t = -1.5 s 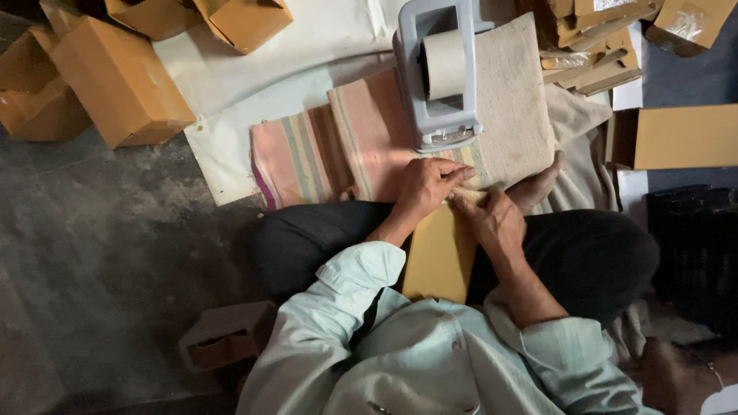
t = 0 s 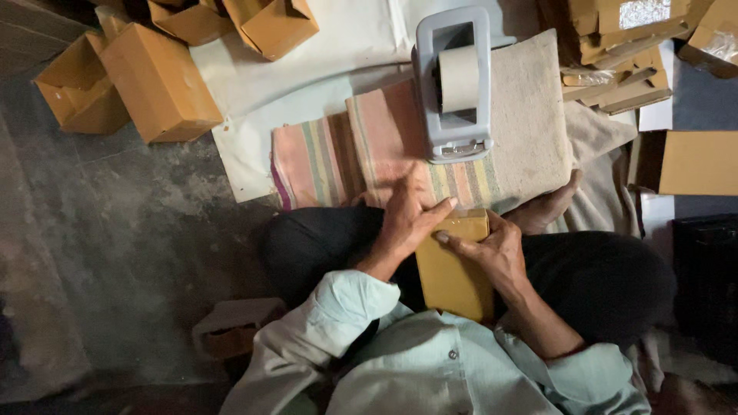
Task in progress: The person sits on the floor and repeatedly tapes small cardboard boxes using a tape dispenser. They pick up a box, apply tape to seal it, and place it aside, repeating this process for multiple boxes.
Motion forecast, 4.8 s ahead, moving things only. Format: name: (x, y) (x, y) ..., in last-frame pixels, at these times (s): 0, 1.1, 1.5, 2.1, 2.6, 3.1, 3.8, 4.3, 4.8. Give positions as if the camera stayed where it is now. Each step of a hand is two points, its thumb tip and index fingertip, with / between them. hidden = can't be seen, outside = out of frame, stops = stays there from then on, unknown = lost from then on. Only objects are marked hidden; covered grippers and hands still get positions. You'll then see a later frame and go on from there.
flat brown cardboard box: (454, 265) (479, 245) (477, 232) (429, 163) (435, 179) (458, 191) (471, 194) (462, 191) (466, 197)
left hand: (452, 197)/(417, 162) (445, 169)/(428, 172) (436, 193)/(420, 170) (377, 143)/(372, 136) (390, 149)/(388, 147) (406, 166)/(397, 150) (411, 165)/(409, 159) (401, 162)/(402, 153) (420, 177)/(406, 158)
right hand: (447, 239)/(456, 219) (457, 229)/(469, 207) (506, 241)/(479, 194) (488, 158)/(505, 124) (545, 195)/(560, 149) (570, 181)/(571, 150) (623, 174)/(594, 160) (578, 175)/(575, 132) (550, 173)/(565, 146)

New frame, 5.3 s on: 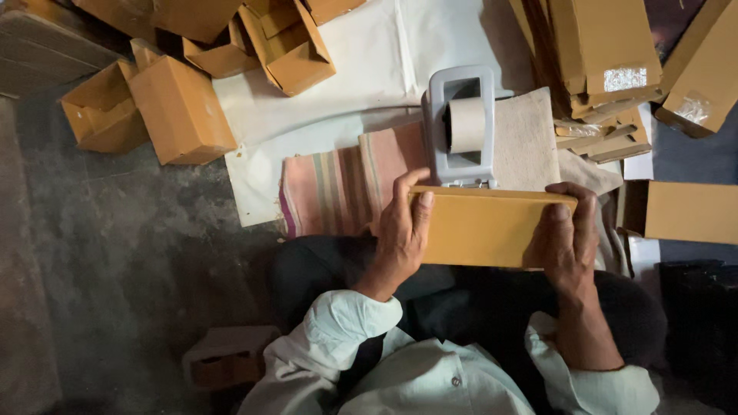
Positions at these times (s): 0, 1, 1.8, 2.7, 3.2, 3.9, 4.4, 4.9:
flat brown cardboard box: (490, 227) (483, 237) outside outside outside hidden hidden hidden
flat brown cardboard box: (616, 41) (616, 41) (616, 41) (615, 18) (436, 258) (437, 308) (445, 300) (448, 299)
left hand: (425, 195)/(423, 178) (427, 194)/(422, 182) (385, 174)/(399, 169) (394, 179)/(405, 176) (425, 206)/(382, 165) (420, 229)/(406, 219) (437, 233)/(436, 240) (435, 230)/(438, 231)
right hand: (563, 205)/(554, 189) (537, 199)/(537, 192) (666, 108)/(673, 95) (624, 125)/(641, 52) (429, 328)/(485, 267) (448, 271)/(459, 232) (482, 251)/(481, 238) (482, 246)/(469, 235)

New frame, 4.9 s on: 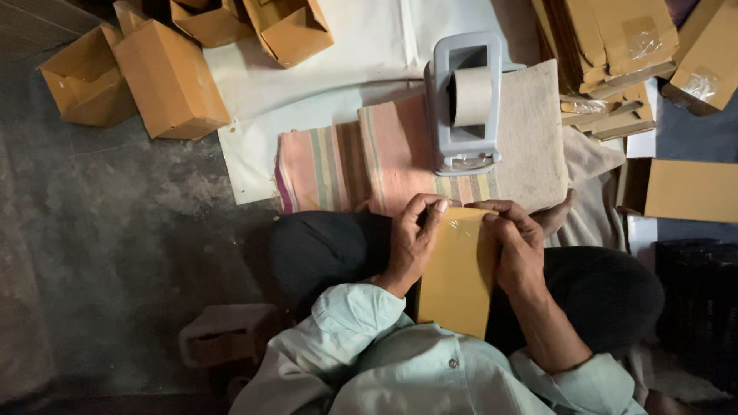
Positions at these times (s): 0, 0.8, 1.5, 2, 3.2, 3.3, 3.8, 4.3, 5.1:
flat brown cardboard box: (458, 271) (463, 261) (467, 252) (459, 244) (454, 236) (454, 236) (460, 241) (453, 236) (452, 246)
strip of clear tape: hidden hidden (467, 150) (472, 148) (458, 173) (459, 174) (461, 178) stops
left hand: (444, 204)/(447, 205) (448, 181)/(456, 189) (468, 141)/(454, 154) (477, 136)/(471, 146) (463, 186)/(464, 179) (462, 188)/(458, 171) (466, 187)/(466, 172) (471, 190)/(472, 173) (467, 173)/(463, 183)
right hand: (492, 221)/(479, 210) (462, 213)/(469, 201) (466, 197)/(462, 187) (459, 178)/(459, 168) (466, 177)/(463, 167) (468, 183)/(465, 168) (471, 182)/(467, 172) (471, 180)/(467, 173) (469, 198)/(473, 188)

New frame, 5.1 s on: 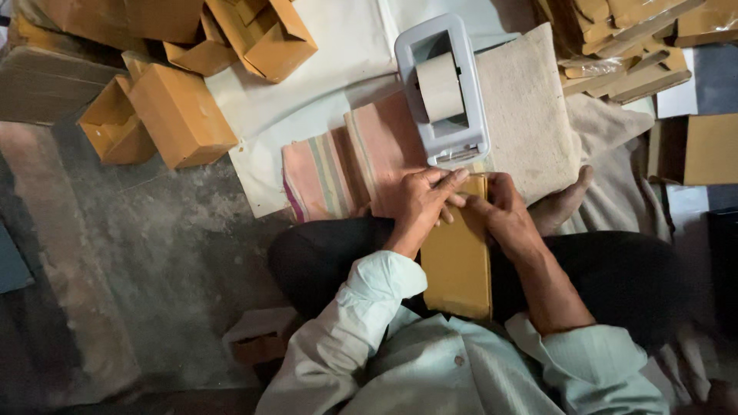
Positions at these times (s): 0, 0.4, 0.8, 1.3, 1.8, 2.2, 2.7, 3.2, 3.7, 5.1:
flat brown cardboard box: (457, 248) (457, 249) (453, 255) (451, 258) (454, 260) (448, 263) (448, 282) (449, 292) (435, 292) (569, 221)
strip of clear tape: (458, 179) (458, 176) (445, 190) (441, 204) (447, 202) (431, 217) hidden hidden hidden hidden
left hand: (462, 172)/(463, 181) (460, 167)/(464, 172) (451, 192)/(454, 185) (453, 213)/(449, 184) (451, 215)/(444, 187) (430, 233)/(390, 191) (434, 238)/(426, 227) (456, 252)/(439, 221) (460, 285)/(421, 257) (416, 297)/(368, 173)
right hand: (470, 197)/(477, 184) (467, 200)/(471, 194) (471, 209)/(464, 193) (470, 203)/(460, 196) (464, 203)/(459, 198) (453, 216)/(451, 207) (446, 254)/(448, 229) (436, 272)/(445, 236) (433, 293)/(435, 267) (595, 236)/(582, 205)

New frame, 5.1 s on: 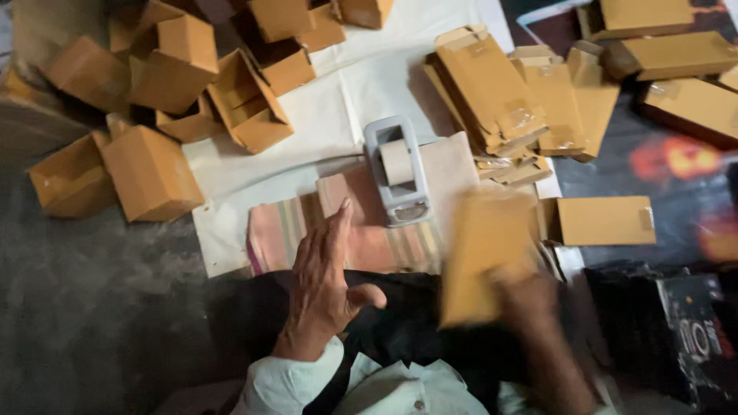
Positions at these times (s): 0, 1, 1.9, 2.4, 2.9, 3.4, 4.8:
flat brown cardboard box: (490, 86) (485, 78) (373, 284) (360, 300) (365, 305) (364, 306) (379, 293)
left hand: (383, 300)/(342, 206) (382, 245)/(376, 241) (358, 235)/(364, 233) (361, 255)/(360, 255) (361, 257)/(355, 258) (361, 261)/(365, 265) (380, 244)/(380, 243)
right hand: (506, 264)/(495, 245) (503, 101)/(537, 79) (417, 254)/(420, 231) (384, 283)/(402, 235) (405, 268)/(402, 264) (411, 258)/(408, 247) (405, 255)/(409, 240)

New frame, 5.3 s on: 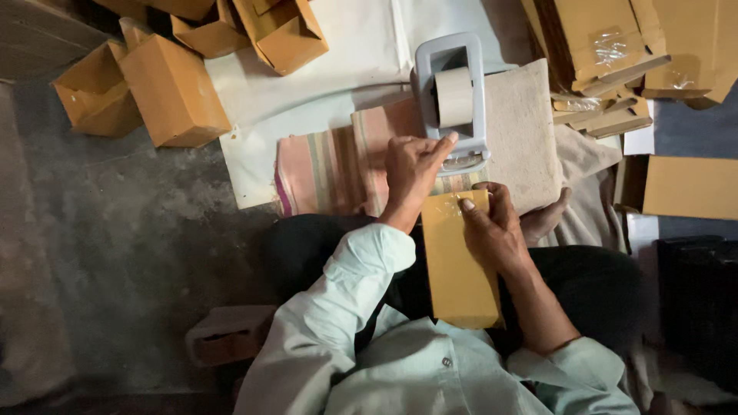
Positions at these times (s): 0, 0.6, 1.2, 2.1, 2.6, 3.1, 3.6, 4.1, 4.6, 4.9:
flat brown cardboard box: (461, 259) (460, 252) (458, 236) (473, 258) (468, 248) (469, 251) (471, 256) (477, 263) (478, 264) (476, 269)
strip of clear tape: hidden (464, 129) (462, 164) (458, 185) (460, 185) (459, 179) (464, 176) (468, 193) (470, 201) (470, 201)
left hand: (453, 139)/(438, 163) (457, 119)/(451, 130) (451, 171)/(453, 174) (461, 192)/(456, 195) (463, 195)/(456, 197) (464, 187)/(453, 194) (466, 195)/(434, 182) (472, 170)/(471, 182) (467, 171)/(474, 179) (467, 174)/(469, 189)
right hand: (469, 202)/(475, 189) (470, 197)/(472, 184) (464, 179)/(467, 166) (478, 198)/(478, 179) (486, 185)/(486, 169) (478, 194)/(483, 180) (480, 199)/(486, 180) (482, 203)/(491, 181) (484, 208)/(494, 178) (481, 212)/(491, 181)

